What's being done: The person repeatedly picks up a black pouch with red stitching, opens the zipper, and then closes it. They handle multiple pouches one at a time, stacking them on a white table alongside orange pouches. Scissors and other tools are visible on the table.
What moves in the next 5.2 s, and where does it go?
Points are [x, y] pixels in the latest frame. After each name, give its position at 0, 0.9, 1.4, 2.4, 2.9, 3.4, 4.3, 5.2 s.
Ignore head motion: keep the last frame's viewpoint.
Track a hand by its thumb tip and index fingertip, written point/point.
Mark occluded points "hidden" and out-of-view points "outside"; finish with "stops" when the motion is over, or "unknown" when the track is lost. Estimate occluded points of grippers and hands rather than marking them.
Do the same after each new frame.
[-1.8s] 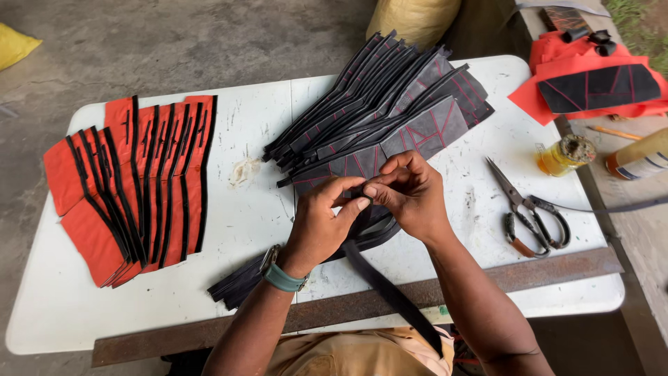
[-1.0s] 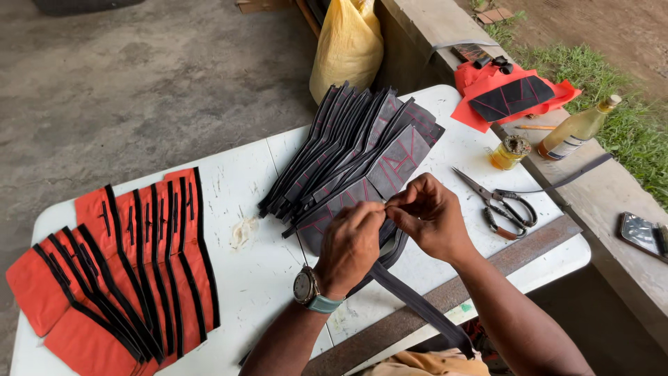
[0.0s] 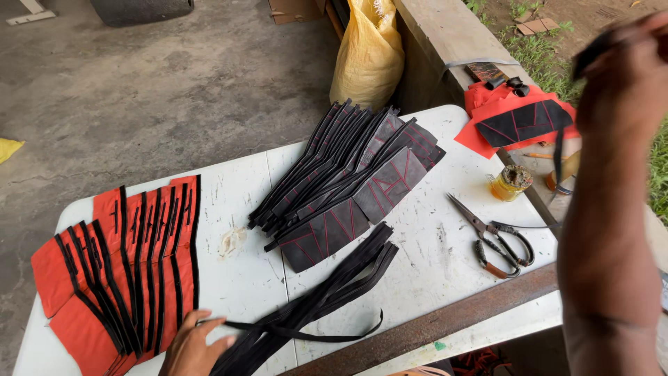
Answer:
black panel with red stitching and orange lining: [190, 251] [190, 251] [185, 232] [218, 189] [204, 206] [389, 277] [375, 280] [367, 288]
black zipper strip: [422, 208] [261, 327] [245, 323] [224, 318] hidden hidden [334, 245] [323, 248]
stack of orange panels with black trim: [120, 274] [120, 274] [120, 274] [187, 270] [172, 278] stops
left hand: [230, 337]/[224, 317] [253, 343]/[261, 340] [182, 347]/[191, 351] [155, 290]/[153, 290] [261, 262]/[253, 248] [360, 295]/[361, 276] [331, 232]/[338, 202] [334, 219]/[332, 227]

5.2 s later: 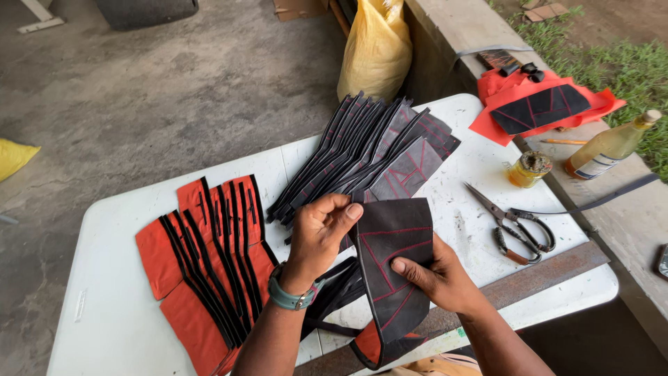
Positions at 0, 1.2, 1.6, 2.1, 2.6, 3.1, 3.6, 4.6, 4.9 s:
black panel with red stitching and orange lining: [395, 272] [418, 250] [430, 239] [433, 237] [431, 222] [433, 210] [422, 189] [427, 209] [438, 188]
black zipper strip: [350, 235] [367, 230] [383, 217] [385, 224] [385, 221] [386, 229] [381, 198] [386, 213] [388, 196]
left hand: [359, 206]/[357, 215] [375, 209]/[378, 195] [379, 209]/[386, 193] [382, 229]/[390, 198] [382, 233]/[390, 204] [380, 250]/[389, 226] [382, 208]/[379, 215] [375, 242]/[380, 227] [380, 241]/[378, 227]
right hand: [398, 267]/[396, 230] [414, 259]/[405, 226] [422, 248]/[418, 213] [425, 244]/[424, 206] [425, 233]/[422, 201] [429, 218]/[428, 188] [405, 242]/[415, 200] [414, 224]/[429, 192] [408, 223]/[422, 201]

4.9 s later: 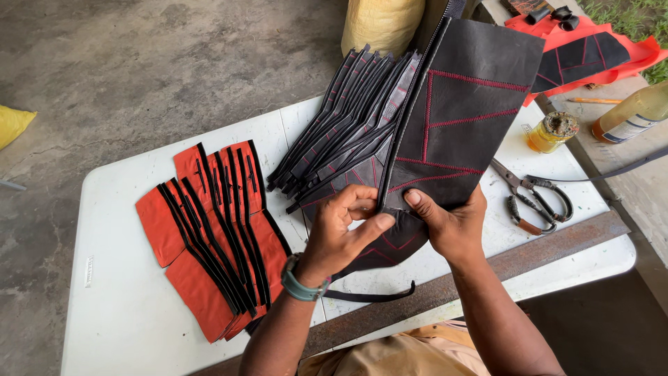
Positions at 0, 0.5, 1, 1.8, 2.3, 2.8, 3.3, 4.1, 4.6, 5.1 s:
black panel with red stitching and orange lining: [444, 157] [410, 192] [389, 219] [382, 231] [404, 212] [407, 183] [415, 181] [402, 206] [399, 206] [396, 184]
black zipper strip: [390, 167] [366, 187] [348, 216] [345, 229] [368, 197] [369, 179] [385, 180] [371, 206] [367, 206] [360, 188]
left hand: [382, 215]/[380, 200] [375, 213]/[358, 228] [354, 173]/[338, 190] [345, 156]/[341, 176] [375, 200]/[366, 219] [375, 208]/[361, 226] [373, 220]/[383, 200] [366, 226]/[369, 221] [360, 228]/[369, 222] [370, 221]/[366, 225]
right hand: [412, 196]/[427, 172] [393, 224]/[395, 213] [384, 246]/[382, 226] [378, 254]/[379, 244] [392, 223]/[397, 207] [390, 227]/[406, 185] [407, 212]/[419, 165] [397, 218]/[399, 164] [394, 216]/[396, 162] [385, 213]/[396, 163]

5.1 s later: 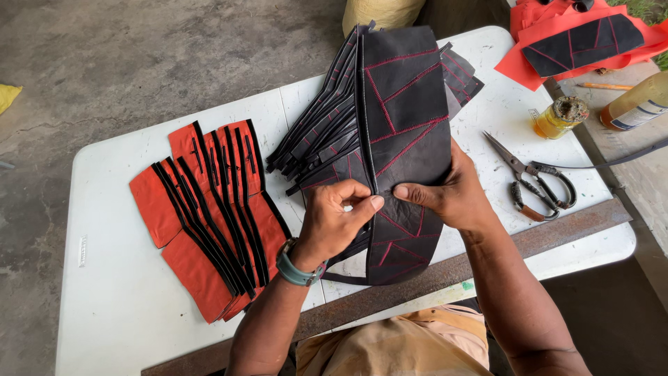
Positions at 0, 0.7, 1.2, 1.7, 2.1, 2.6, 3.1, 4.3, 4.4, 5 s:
black panel with red stitching and orange lining: [407, 162] [390, 202] [392, 202] [387, 198] [387, 202] [383, 197] [383, 195] [379, 189] stops
black zipper strip: [368, 165] [365, 191] [366, 198] [361, 193] [360, 198] [356, 196] [357, 193] [352, 187] stops
left hand: [378, 201]/[373, 205] [362, 198]/[370, 194] [359, 221]/[365, 212] [364, 210]/[361, 217] [358, 223]/[363, 209] [353, 236]/[357, 215] [351, 239]/[358, 225] [347, 244]/[353, 229] [348, 248]/[353, 230] [351, 252]/[355, 237]
right hand: [395, 193]/[408, 139] [388, 215]/[384, 195] [390, 217]/[386, 197] [385, 221]/[381, 201] [390, 231]/[383, 214] [382, 229]/[378, 208] [380, 227]/[378, 205] [379, 234]/[378, 214] [378, 233]/[378, 213] [380, 232]/[382, 210]

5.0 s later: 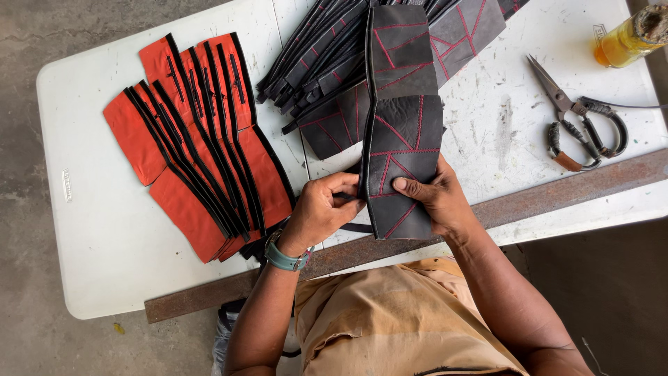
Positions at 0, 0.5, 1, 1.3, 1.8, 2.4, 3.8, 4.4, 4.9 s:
black panel with red stitching and orange lining: [404, 120] [408, 112] [408, 110] [403, 119] [409, 114] [409, 112] [395, 155] [453, 285] [488, 276]
black zipper strip: [369, 117] [374, 110] [375, 110] [373, 114] [377, 109] [375, 108] [368, 140] [434, 264] [484, 244]
left hand: [362, 201]/[368, 183] [362, 207]/[368, 190] [364, 201]/[365, 207] [358, 197]/[364, 198] [360, 226]/[363, 203] [362, 212]/[362, 207] [374, 145]/[369, 160] [423, 280]/[404, 269] [371, 256]/[363, 255]
right hand: [398, 181]/[403, 150] [397, 176]/[406, 145] [397, 177]/[407, 146] [389, 201]/[386, 177] [390, 195]/[390, 170] [384, 196]/[389, 173] [390, 251]/[390, 213] [432, 283]/[428, 268] [514, 256]/[516, 253]

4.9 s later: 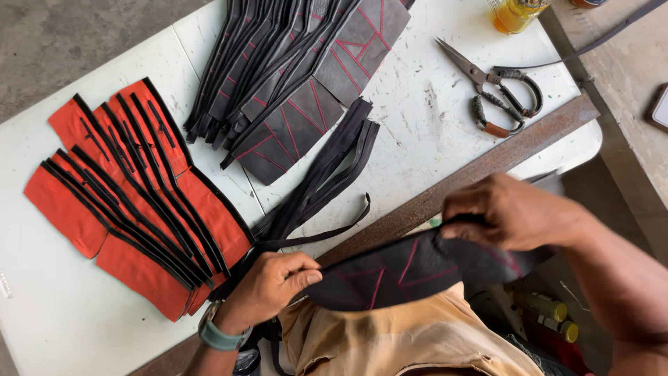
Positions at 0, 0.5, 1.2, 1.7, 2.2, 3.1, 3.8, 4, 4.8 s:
black panel with red stitching and orange lining: [433, 263] [450, 133] [459, 128] [458, 124] [460, 125] [455, 131] [435, 141] [439, 147] [428, 140]
black zipper strip: [423, 234] [432, 120] [437, 118] [434, 116] [436, 118] [434, 122] [416, 129] [420, 128] [406, 127]
left hand: [323, 273]/[319, 273] [359, 188]/[352, 190] [359, 191]/[356, 196] [354, 189]/[353, 192] [354, 188]/[354, 193] [356, 189]/[352, 196] [378, 194]/[377, 173] [387, 202]/[387, 174] [419, 155]/[400, 136]
right hand: [449, 238]/[453, 234] [443, 165]/[446, 130] [372, 210]/[368, 180] [376, 208]/[367, 183] [377, 206]/[373, 181] [377, 206]/[368, 174] [426, 168]/[422, 134] [407, 182]/[400, 152] [434, 279]/[412, 287]

